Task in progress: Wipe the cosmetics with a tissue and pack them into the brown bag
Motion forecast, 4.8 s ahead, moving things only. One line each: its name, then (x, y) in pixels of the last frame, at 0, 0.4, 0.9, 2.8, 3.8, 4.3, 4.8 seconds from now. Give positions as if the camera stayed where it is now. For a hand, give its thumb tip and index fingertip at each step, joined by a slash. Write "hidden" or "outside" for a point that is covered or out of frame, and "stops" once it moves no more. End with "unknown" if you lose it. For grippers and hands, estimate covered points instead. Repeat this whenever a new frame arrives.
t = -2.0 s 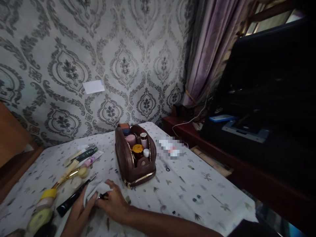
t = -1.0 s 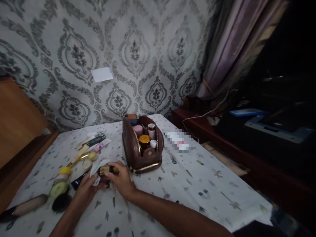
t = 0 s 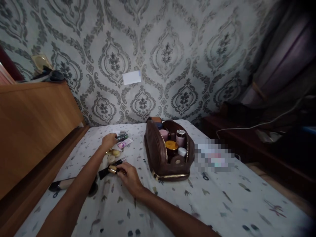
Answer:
white tissue: hidden hidden hidden hidden (114, 168) (105, 159) (120, 174)
small gold and black cosmetic tube: (115, 170) (112, 175) (122, 183) stops
dark green bottle with green cap: (121, 138) (121, 137) (125, 145) (135, 180) (128, 184) (131, 180) (132, 173)
left hand: (119, 139)/(117, 136) (118, 139)/(117, 135) (122, 151)/(120, 144) unknown
right hand: (119, 173)/(114, 169) (119, 177)/(110, 175) (123, 161)/(124, 150) (130, 172)/(127, 171) (120, 198)/(127, 181) (131, 187)/(126, 179) (131, 179)/(128, 177)

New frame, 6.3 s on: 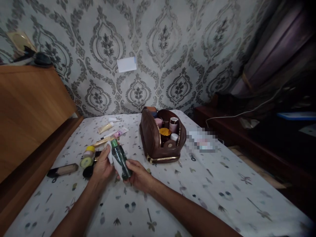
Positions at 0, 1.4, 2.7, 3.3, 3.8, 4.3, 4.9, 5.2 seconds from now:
white tissue: (111, 155) (123, 169) (125, 164) (124, 168) (121, 164) (110, 172) (123, 168) (113, 183)
dark green bottle with green cap: (120, 159) (125, 150) (131, 155) (129, 154) (128, 157) (122, 163) (126, 157) (121, 164)
left hand: (112, 143)/(115, 143) (120, 148)/(122, 145) (130, 158)/(131, 154) (127, 155)/(127, 146) (124, 166)/(123, 158) (112, 177)/(113, 163) (126, 159)/(128, 162) (118, 175)/(121, 163)
right hand: (126, 161)/(121, 165) (126, 159)/(127, 157) (134, 148)/(123, 155) (132, 150)/(128, 151) (135, 149)/(132, 153) (129, 154)/(127, 151) (128, 157)/(125, 151) (128, 157)/(126, 151)

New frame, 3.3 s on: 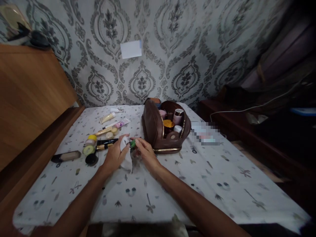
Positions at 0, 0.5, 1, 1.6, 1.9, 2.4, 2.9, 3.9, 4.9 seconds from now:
white tissue: (126, 157) (123, 153) (112, 160) (125, 156) (115, 170) (115, 168) (124, 164) (123, 164) (116, 166)
dark green bottle with green cap: (132, 144) (131, 147) (124, 152) (129, 146) (123, 153) (125, 155) (130, 150) (129, 156) (128, 153)
left hand: (129, 145)/(129, 136) (126, 155)/(125, 147) (114, 164)/(115, 151) (128, 149)/(130, 151) (120, 163)/(123, 152) (120, 173)/(119, 157) (131, 156)/(131, 150) (130, 167)/(130, 157) (128, 173)/(124, 164)
right hand: (135, 140)/(130, 140) (138, 139)/(135, 143) (132, 143)/(130, 140) (131, 146)/(128, 141) (130, 146)/(128, 140) (128, 148)/(133, 146) (129, 150)/(125, 144) (128, 150)/(126, 144) (136, 139)/(134, 134)

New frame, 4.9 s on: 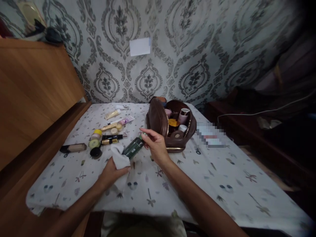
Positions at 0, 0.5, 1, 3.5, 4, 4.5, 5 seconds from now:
white tissue: (120, 160) hidden hidden (165, 140) stops
dark green bottle with green cap: (133, 147) (135, 141) (218, 98) (166, 106) stops
right hand: (141, 135)/(140, 130) (151, 139)/(153, 137) (246, 102)/(245, 98) unknown

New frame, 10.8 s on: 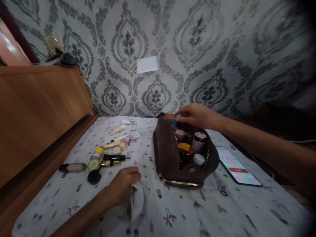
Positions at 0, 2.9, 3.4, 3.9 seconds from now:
right hand: (177, 119)/(176, 121) (126, 167)/(127, 167) (125, 168)/(126, 165) (125, 162)/(123, 164)

